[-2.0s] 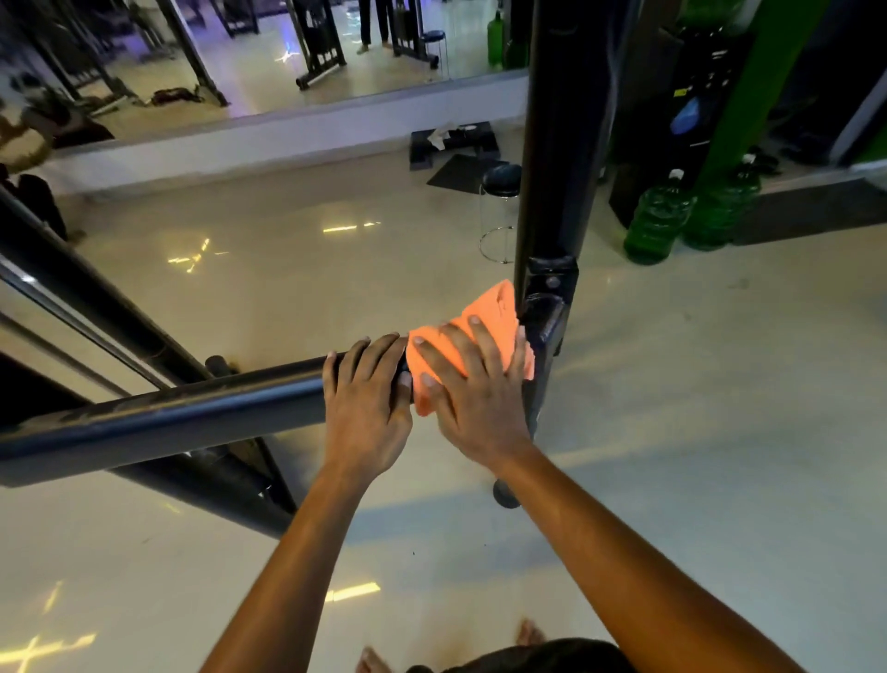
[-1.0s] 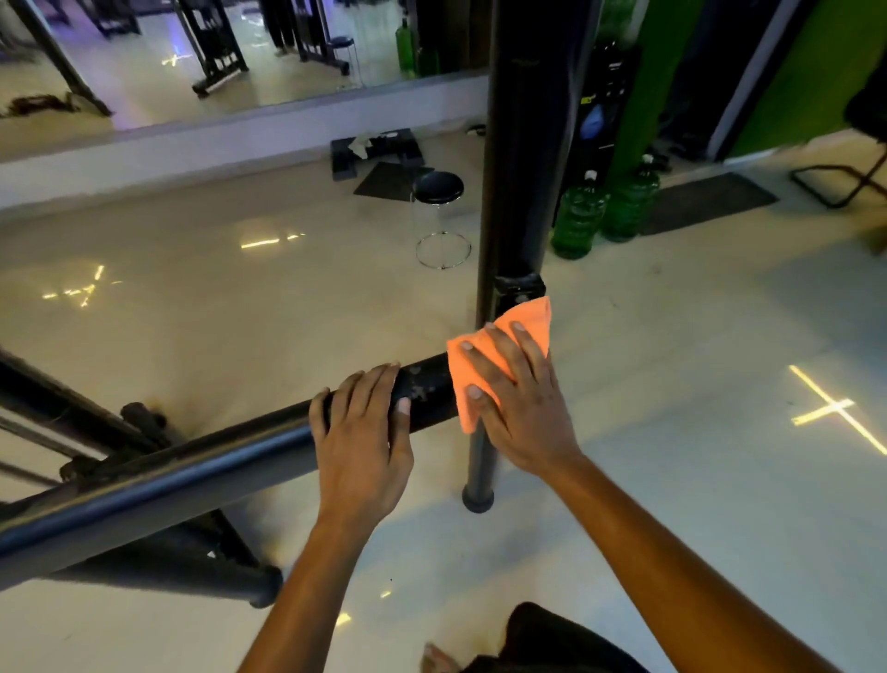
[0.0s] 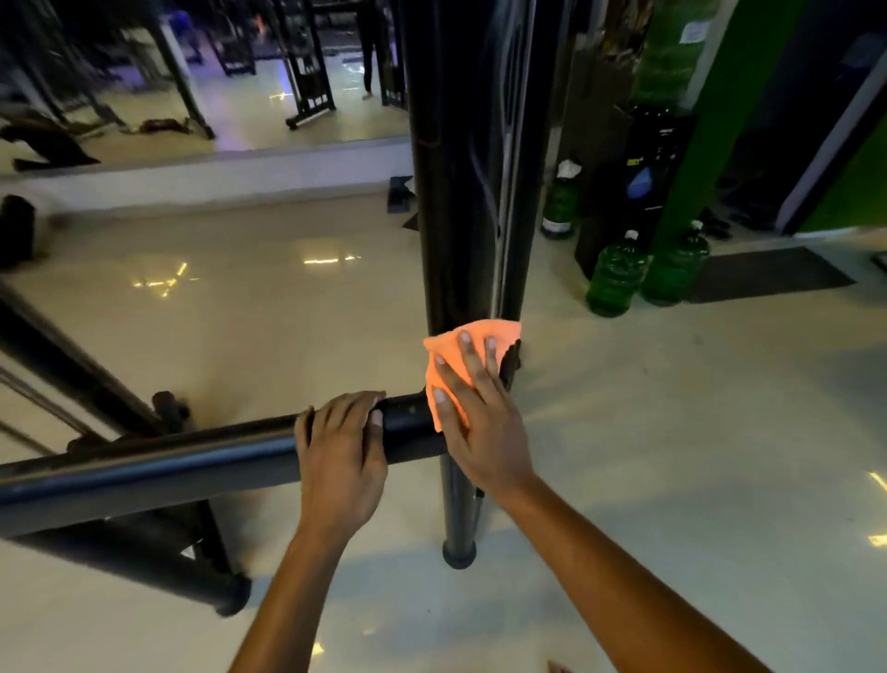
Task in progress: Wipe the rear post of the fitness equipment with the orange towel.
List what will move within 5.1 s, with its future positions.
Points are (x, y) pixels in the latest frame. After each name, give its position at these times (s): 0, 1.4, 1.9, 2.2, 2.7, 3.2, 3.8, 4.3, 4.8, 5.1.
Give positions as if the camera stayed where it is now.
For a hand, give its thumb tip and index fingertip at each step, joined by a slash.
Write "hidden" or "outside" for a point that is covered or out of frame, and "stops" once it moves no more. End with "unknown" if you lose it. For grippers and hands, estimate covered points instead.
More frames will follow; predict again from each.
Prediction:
orange towel: (468, 364) (489, 384) (544, 355) (611, 222) outside hidden hidden hidden hidden hidden
left hand: (369, 415)/(378, 399) (443, 417)/(430, 382) (489, 407)/(475, 368) (567, 291)/(531, 253) unknown
right hand: (442, 394)/(446, 353) (470, 400)/(491, 351) (537, 370)/(525, 330) (607, 237)/(582, 187) unknown

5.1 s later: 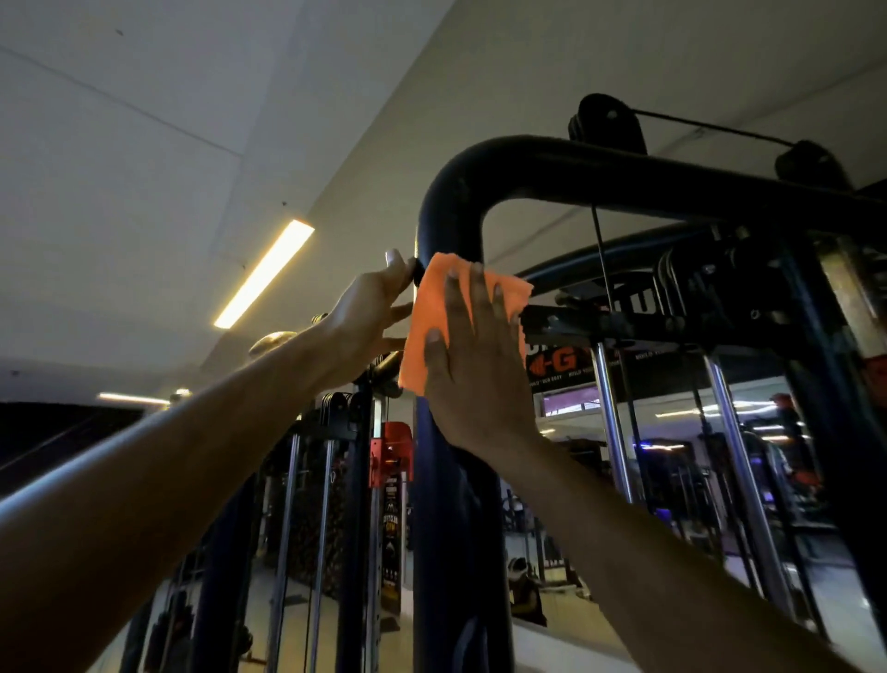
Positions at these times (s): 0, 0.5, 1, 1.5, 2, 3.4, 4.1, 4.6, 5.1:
orange towel: (460, 322) (449, 373) (447, 425) (447, 497) (447, 544) (455, 585) outside outside outside
left hand: (401, 259)/(409, 265) (400, 284)/(427, 300) (401, 325)/(422, 319) (419, 372)/(415, 330) (418, 402)/(417, 362) (418, 502)/(414, 440) (416, 544)/(415, 476) (415, 611)/(416, 534) (416, 662)/(418, 580)
right hand: (436, 333)/(462, 270) (428, 375)/(455, 314) (433, 427)/(456, 362) (435, 500)/(460, 429) (433, 544)/(469, 470) (436, 590)/(473, 513) outside/(473, 652) outside outside

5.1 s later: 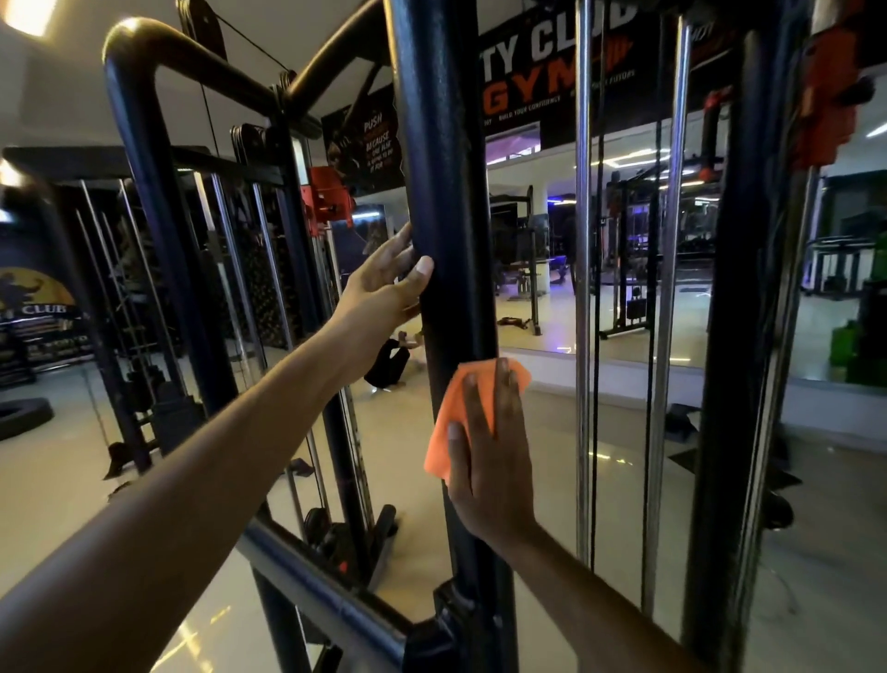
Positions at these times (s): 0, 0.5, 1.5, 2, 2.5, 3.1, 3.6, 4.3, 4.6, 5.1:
orange towel: (473, 413) (477, 452) (482, 509) (485, 514) (488, 528) (494, 562) (494, 568) (507, 634) (505, 637) outside
left hand: (426, 274)/(414, 228) (429, 319)/(428, 279) (439, 397)/(433, 363) (449, 436)/(435, 405) (454, 479)/(440, 450) (461, 501)/(432, 471) (475, 544)/(443, 509) (488, 595)/(445, 551) (480, 617)/(449, 566) (484, 656)/(464, 606)
right hand: (453, 420)/(473, 370) (458, 459)/(479, 408) (457, 517)/(484, 471) (462, 527)/(487, 481) (470, 540)/(491, 492) (482, 582)/(491, 530) (482, 591)/(495, 538) outside/(491, 619) (491, 670)/(496, 615) outside/(507, 652)

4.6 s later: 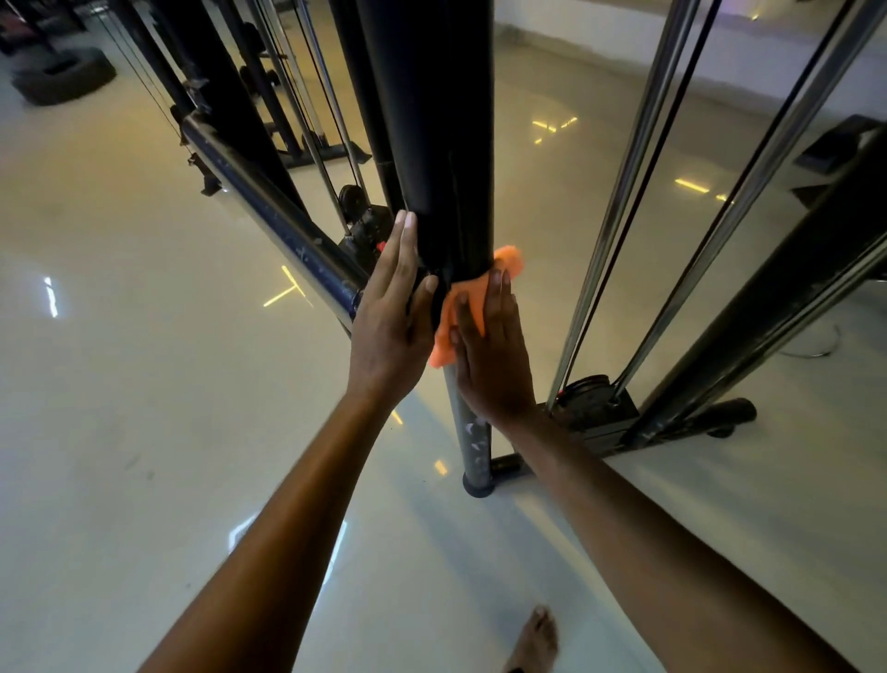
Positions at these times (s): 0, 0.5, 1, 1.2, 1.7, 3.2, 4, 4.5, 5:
orange towel: (471, 307) (472, 346) (478, 396) (477, 385) (474, 383) (476, 417) (478, 440) (479, 444) (479, 453)
left hand: (430, 278)/(397, 215) (438, 318)/(421, 268) (439, 364)/(436, 335) (443, 374)/(439, 344) (446, 378)/(441, 349) (456, 393)/(440, 363) (454, 411)/(448, 385) (444, 419)/(449, 394) (459, 429)/(455, 407)
right hand: (450, 332)/(465, 285) (461, 360)/(474, 321) (469, 400)/(479, 374) (463, 388)/(475, 364) (463, 385)/(480, 361) (469, 418)/(485, 395) (471, 444)/(481, 423) (470, 449)/(480, 429) (469, 459)/(478, 442)

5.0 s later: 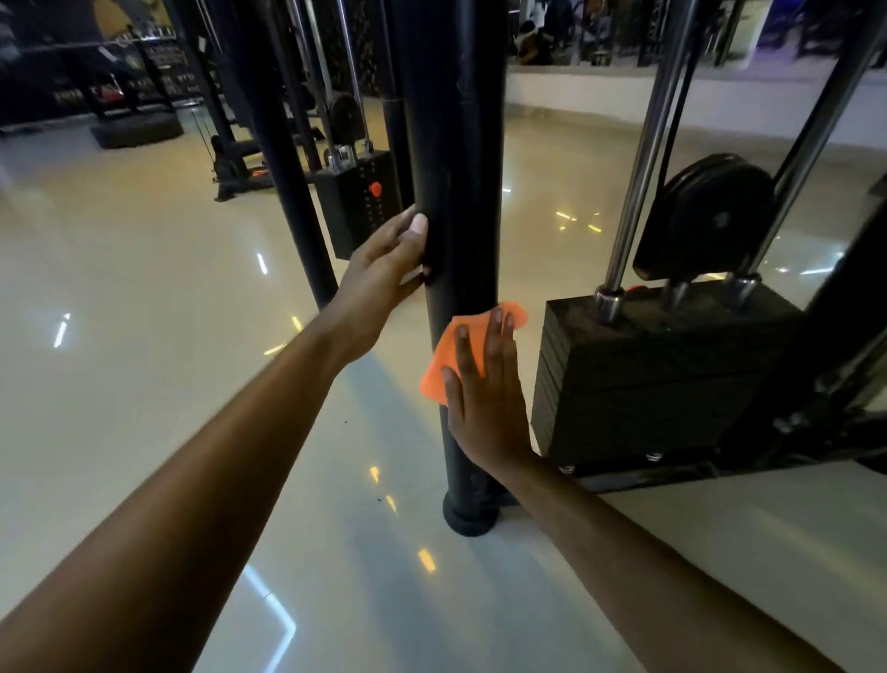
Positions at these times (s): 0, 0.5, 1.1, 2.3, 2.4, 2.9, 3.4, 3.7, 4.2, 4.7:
orange towel: (470, 351) (467, 356) (468, 343) (468, 451) (467, 427) (469, 435) (471, 464) (484, 490) (498, 486) (492, 488)
left hand: (426, 233)/(425, 218) (431, 287)/(430, 268) (433, 290)/(444, 291) (439, 398)/(439, 375) (440, 399)/(439, 377) (440, 415)/(446, 400) (445, 435)/(455, 424) (448, 449)/(460, 442) (452, 464)/(460, 452) (453, 466)/(456, 451)
right hand: (448, 369)/(468, 320) (441, 371)/(467, 324) (450, 359)/(476, 314) (451, 463)/(475, 423) (446, 441)/(475, 404) (451, 452)/(471, 414) (458, 477)/(481, 441) (468, 511)/(487, 470) (491, 507)/(493, 467) (474, 496)/(500, 458)

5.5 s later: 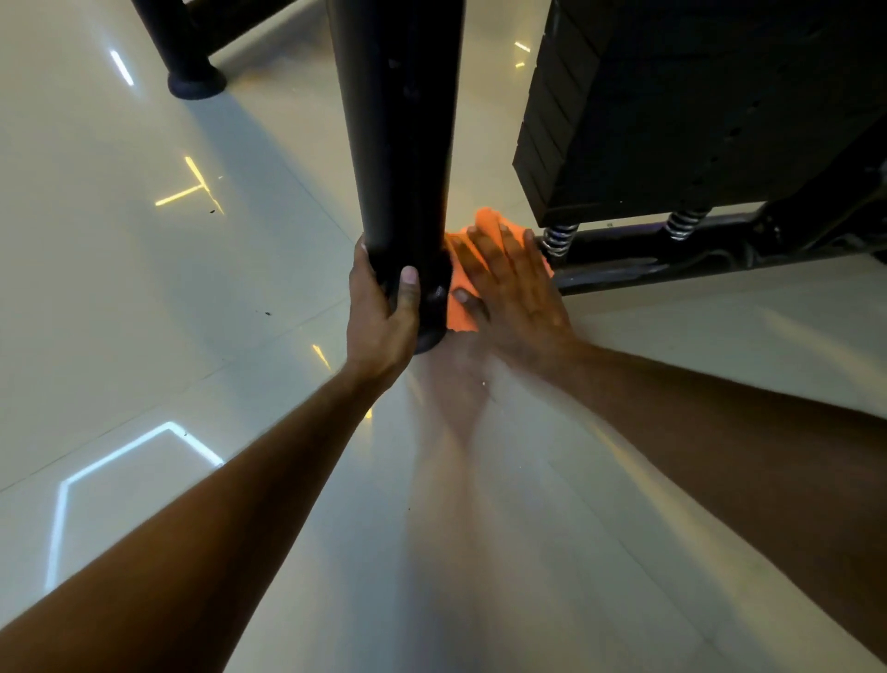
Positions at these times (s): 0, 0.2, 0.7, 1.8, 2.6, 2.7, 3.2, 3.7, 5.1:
orange towel: (492, 271) (504, 267) (485, 270) (488, 266) (614, 326) (639, 325) (620, 262) (617, 259) (754, 296)
left hand: (411, 262)/(381, 234) (409, 262)/(378, 232) (411, 263)/(378, 232) (416, 268)/(374, 244) (535, 295)/(509, 303) (558, 293)/(523, 279) (541, 275)/(529, 246) (539, 263)/(530, 236) (646, 316)/(622, 267)
right hand: (464, 286)/(469, 232) (464, 287)/(475, 237) (437, 291)/(463, 240) (456, 300)/(468, 245) (603, 316)/(577, 286) (625, 314)/(601, 282) (592, 285)/(599, 241) (574, 274)/(595, 230) (737, 288)/(720, 260)

